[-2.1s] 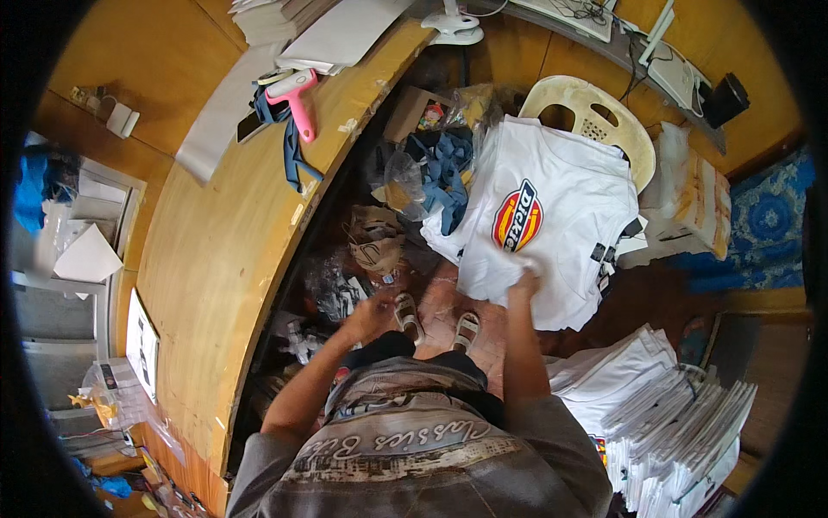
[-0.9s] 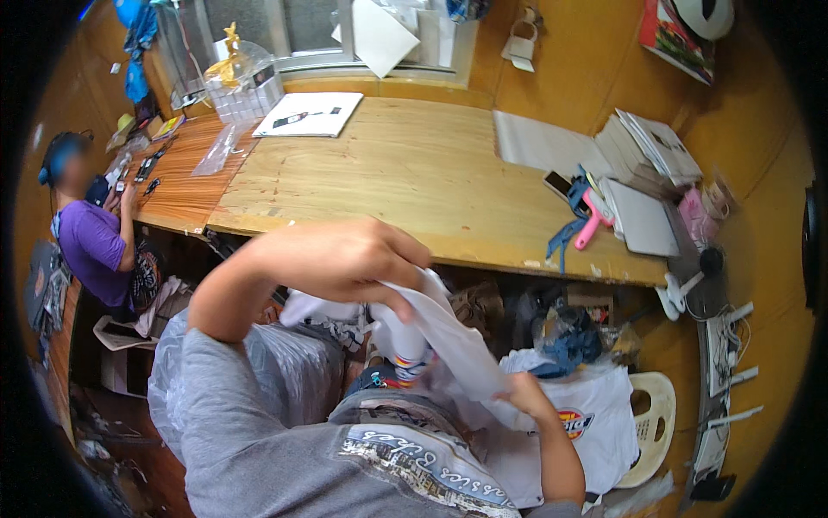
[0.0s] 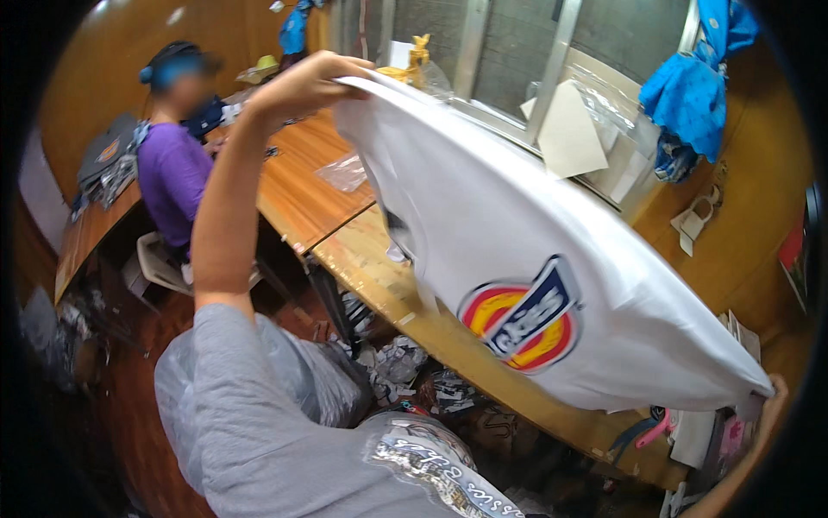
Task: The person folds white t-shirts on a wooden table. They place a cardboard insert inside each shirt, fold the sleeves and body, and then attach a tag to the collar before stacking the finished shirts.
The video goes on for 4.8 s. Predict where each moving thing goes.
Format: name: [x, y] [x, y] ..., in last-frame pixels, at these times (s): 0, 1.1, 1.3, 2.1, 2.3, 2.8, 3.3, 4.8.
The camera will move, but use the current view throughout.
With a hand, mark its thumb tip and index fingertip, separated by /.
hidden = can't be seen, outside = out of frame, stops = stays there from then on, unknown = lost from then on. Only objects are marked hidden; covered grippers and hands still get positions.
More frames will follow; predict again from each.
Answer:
white Dickies sleeveless shirt: [530, 265] [584, 264] [601, 203] [592, 261] [586, 251] [567, 260] [518, 319] [534, 341]
left hand: [367, 96]/[369, 88] [406, 96]/[401, 93] [394, 47]/[394, 43] [414, 75]/[419, 74] [432, 71]/[438, 69] [357, 174]/[380, 168] [399, 276]/[399, 265] [457, 243]/[454, 223]

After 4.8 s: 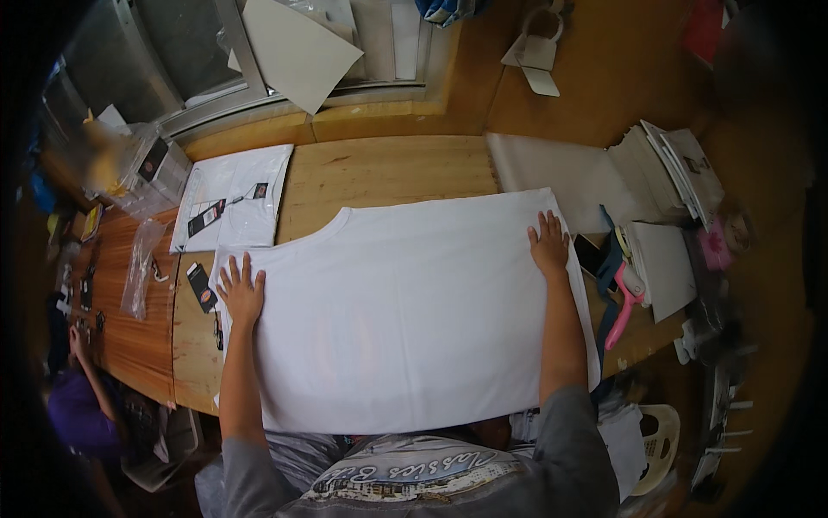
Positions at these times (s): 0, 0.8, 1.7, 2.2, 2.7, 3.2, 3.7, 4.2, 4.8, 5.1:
white Dickies sleeveless shirt: [408, 317] [373, 326] [365, 327] [386, 317] [388, 314] stops
folded white shirt in clear wrapper: [233, 198] [233, 198] [233, 198] [233, 198] [233, 204] [249, 206] [249, 206] [214, 210] [205, 202] [205, 202]
left hand: [261, 274]/[244, 255] [314, 334]/[291, 312] [251, 338]/[233, 328] [243, 275]/[232, 258] [254, 194]/[252, 178] [192, 191]/[186, 177] [182, 194]/[177, 183] [207, 219]/[202, 206] [276, 287]/[265, 264] [236, 255]/[223, 243]
right hand: [528, 230]/[542, 215] [521, 244]/[528, 223] [510, 287]/[521, 263] unknown

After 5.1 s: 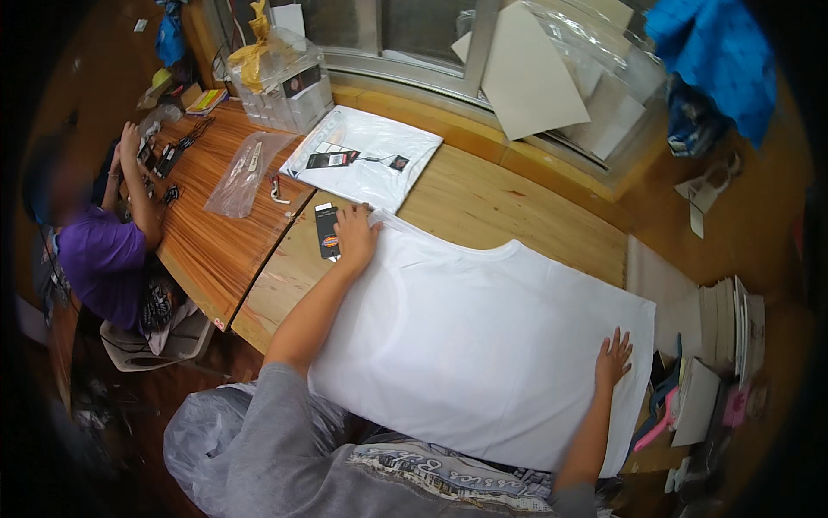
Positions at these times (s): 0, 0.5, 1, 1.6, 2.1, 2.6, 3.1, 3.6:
blue fabric strip: [657, 395] [657, 395] [657, 395] [671, 385] [671, 377] stops
left hand: [377, 223]/[369, 205] [416, 246]/[403, 220] [414, 241]/[403, 214] [377, 282]/[367, 256] [374, 284]/[365, 259] [404, 308]/[394, 281] [427, 361]/[418, 335] unknown
right hand: [606, 341]/[620, 329] [628, 349]/[639, 337] [615, 355]/[627, 341] [648, 380]/[659, 366] [613, 359]/[626, 345] [701, 375]/[703, 364] [734, 351]/[739, 341] [749, 362]/[749, 379]

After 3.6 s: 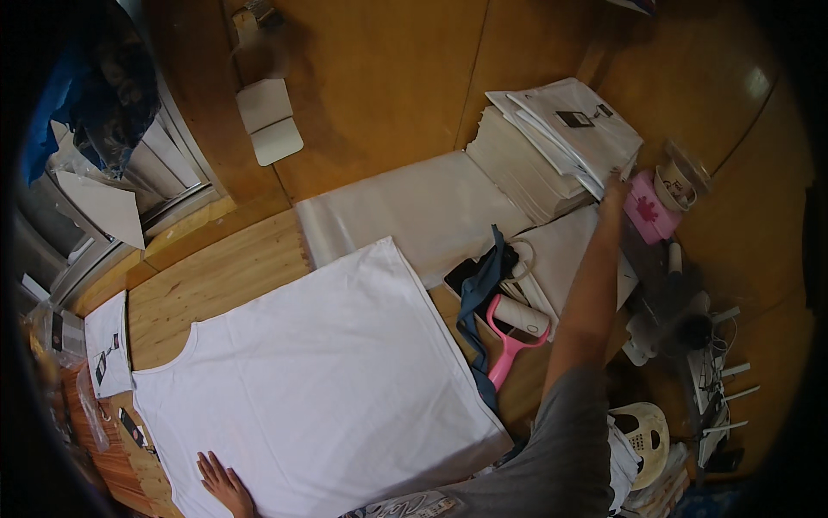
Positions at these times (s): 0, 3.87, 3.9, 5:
white Dickies sleeveless shirt: [317, 395] [320, 433] [323, 435] [331, 377]
cardboard insert sheet: hidden [218, 375] [226, 384] [246, 420]
pink lint roller: [515, 334] [515, 334] [515, 334] [530, 319]
right hand: [615, 161]/[637, 174] [329, 371]/[332, 357] [333, 383]/[337, 369] [523, 315]/[546, 295]

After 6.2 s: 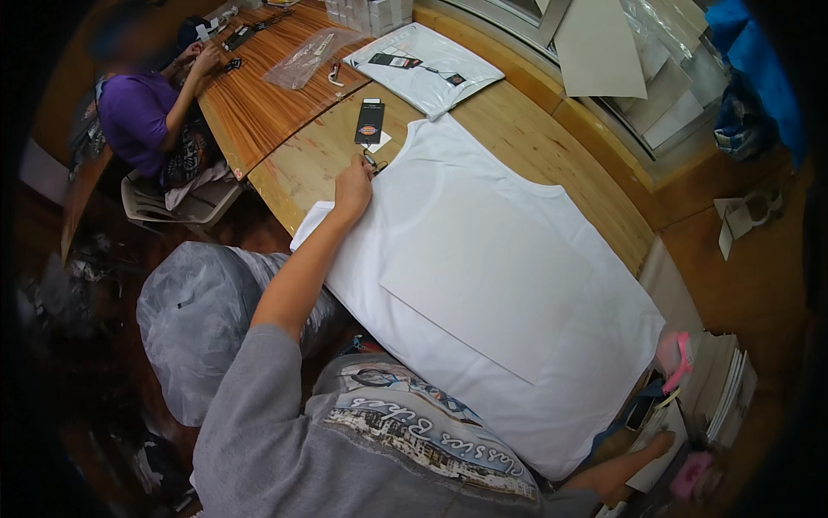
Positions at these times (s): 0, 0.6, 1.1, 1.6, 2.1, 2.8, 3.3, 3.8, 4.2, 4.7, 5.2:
white Dickies sleeveless shirt: [485, 291] [495, 282] [491, 271] [492, 290] [492, 290] [492, 290] [492, 290] [492, 290] [501, 292] [497, 311] [493, 315]
cardboard insert sheet: [492, 278] [492, 278] [492, 278] [493, 266] [506, 274] [454, 257] [441, 236] [438, 234] [431, 237] stops
small white thread snips: hidden [405, 202] [433, 180] [534, 105] stops
left hand: [367, 164]/[366, 166] [369, 165]/[372, 171] [346, 157]/[350, 162] [291, 229]/[286, 224] [430, 251]/[428, 221] [396, 205]/[407, 184] [442, 253]/[445, 224] [441, 260]/[441, 231] [460, 264]/[456, 229] [464, 261]/[498, 242] [471, 264]/[494, 253]
right hand: [667, 433]/[669, 432] [398, 205]/[412, 199] [424, 174]/[441, 171] [591, 257]/[608, 246] [573, 322]/[582, 316] [533, 318]/[539, 299] [515, 299]/[522, 278] [515, 297]/[519, 279] [566, 205]/[575, 199] [510, 279]/[507, 273] [658, 368]/[663, 361]

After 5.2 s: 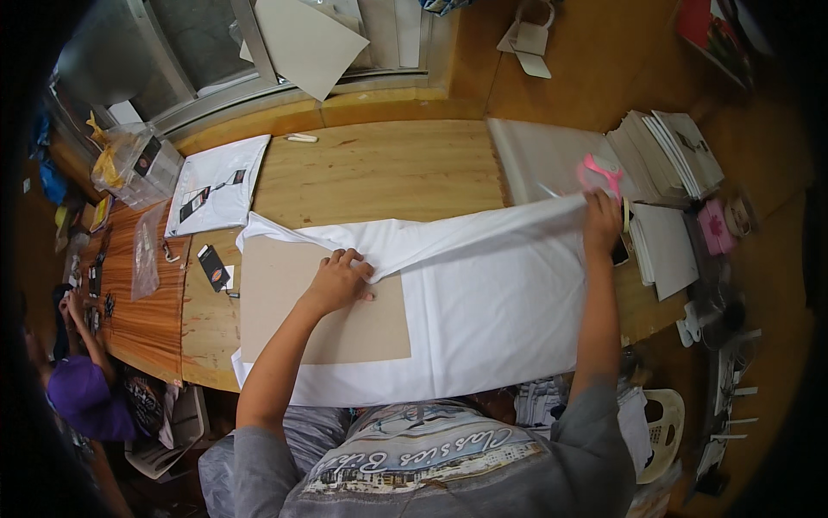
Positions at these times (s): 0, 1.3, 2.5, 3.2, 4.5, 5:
white Dickies sleeveless shirt: [427, 304] [431, 305] [425, 308] [443, 312] [430, 287] [436, 290]
blue fabric strip: [603, 239] [603, 239] [603, 239] [626, 272] [625, 263] [625, 263]
left hand: [362, 295]/[369, 271] [377, 288]/[377, 276] [247, 252]/[251, 242] [336, 425]/[344, 417] [375, 285]/[374, 277] [379, 284]/[375, 273]
right hand: [586, 207]/[584, 198] [577, 249]/[591, 222] [387, 311]/[386, 272] [619, 346]/[619, 345] [589, 252]/[598, 252] [603, 309]/[611, 286]

